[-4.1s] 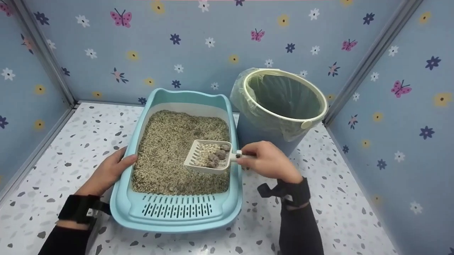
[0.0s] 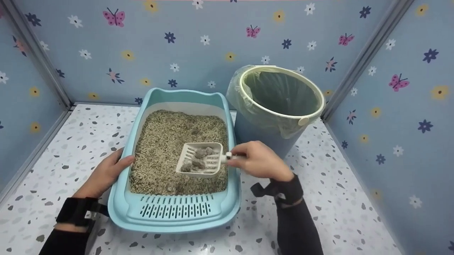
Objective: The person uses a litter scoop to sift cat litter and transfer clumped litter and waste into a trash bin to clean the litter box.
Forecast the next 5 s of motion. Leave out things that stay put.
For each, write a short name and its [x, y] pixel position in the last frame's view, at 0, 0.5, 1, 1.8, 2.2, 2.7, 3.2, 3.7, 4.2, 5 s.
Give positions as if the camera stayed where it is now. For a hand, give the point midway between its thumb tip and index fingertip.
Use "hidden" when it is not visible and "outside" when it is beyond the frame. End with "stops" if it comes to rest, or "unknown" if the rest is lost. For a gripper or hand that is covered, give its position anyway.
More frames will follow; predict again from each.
white slotted litter scoop: [206, 159] [210, 160] [210, 157] [210, 152] [209, 151] [212, 143] [254, 90] [279, 86] [280, 91] [276, 93]
gray litter clumps: [198, 159] [208, 162] [206, 159] [204, 154] [203, 154] [207, 144] [247, 90] [273, 88] [276, 93] hidden

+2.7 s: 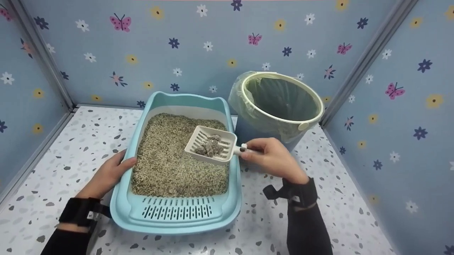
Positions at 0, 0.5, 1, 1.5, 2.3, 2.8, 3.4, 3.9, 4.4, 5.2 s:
white slotted litter scoop: [215, 146] [257, 95] [280, 92] [281, 97] [277, 99] [281, 91] [228, 103] [200, 120] [191, 123] [186, 126]
gray litter clumps: [210, 147] [250, 95] [275, 94] [277, 99] hidden hidden hidden hidden hidden hidden
right hand: [237, 152] [276, 112] [292, 103] [294, 105] [295, 109] [297, 103] [248, 113] [216, 123] [201, 118] [193, 121]

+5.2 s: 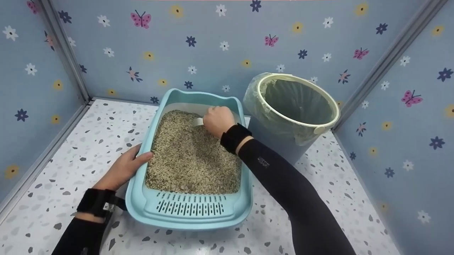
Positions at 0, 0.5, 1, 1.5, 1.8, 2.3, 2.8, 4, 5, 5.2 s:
white slotted litter scoop: [199, 124] [199, 138] [186, 157] [183, 180] [192, 146] [206, 116] [204, 133] [188, 127] [171, 158] [174, 173]
right hand: [206, 120] [205, 134] [200, 152] [202, 168] [209, 143] [215, 117] [213, 131] [202, 135] [190, 161] [195, 173]

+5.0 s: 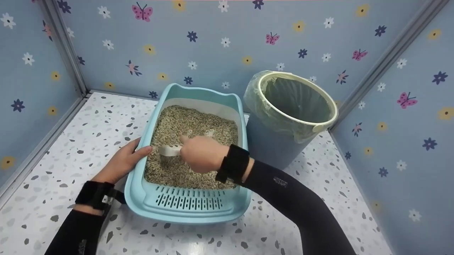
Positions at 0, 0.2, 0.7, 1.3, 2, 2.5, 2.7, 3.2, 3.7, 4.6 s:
white slotted litter scoop: [170, 152] [174, 167] [203, 139] [207, 141] [209, 163] [207, 130] [197, 132] [194, 145] [197, 148] [197, 148]
left hand: [145, 137] [145, 137] [144, 137] [146, 136] [146, 137] [145, 137] [145, 137] [145, 137] [144, 137] [140, 160]
right hand: [190, 156] [194, 167] [223, 144] [219, 139] [231, 166] [213, 130] [205, 128] [205, 148] [229, 138] [243, 148]

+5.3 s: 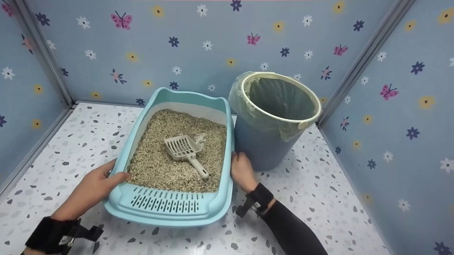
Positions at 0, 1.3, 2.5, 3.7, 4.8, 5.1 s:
light blue litter box: [176, 157] [170, 157] [164, 158] [165, 157] [169, 154] [171, 153]
left hand: [121, 161] [103, 152] [84, 158] [97, 167] [96, 163] [88, 169]
right hand: [229, 153] [224, 152] [226, 155] [239, 155] stops

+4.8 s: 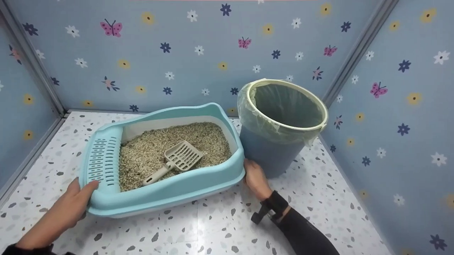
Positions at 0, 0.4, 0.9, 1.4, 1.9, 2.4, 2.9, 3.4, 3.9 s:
left hand: [90, 172] [82, 179] [79, 165] [83, 170] [87, 160] [89, 166] [88, 156] [98, 159] [105, 154]
right hand: [239, 161] [237, 158] [236, 169] [235, 157] [230, 170] [233, 160] [233, 165] [235, 154] [236, 160]

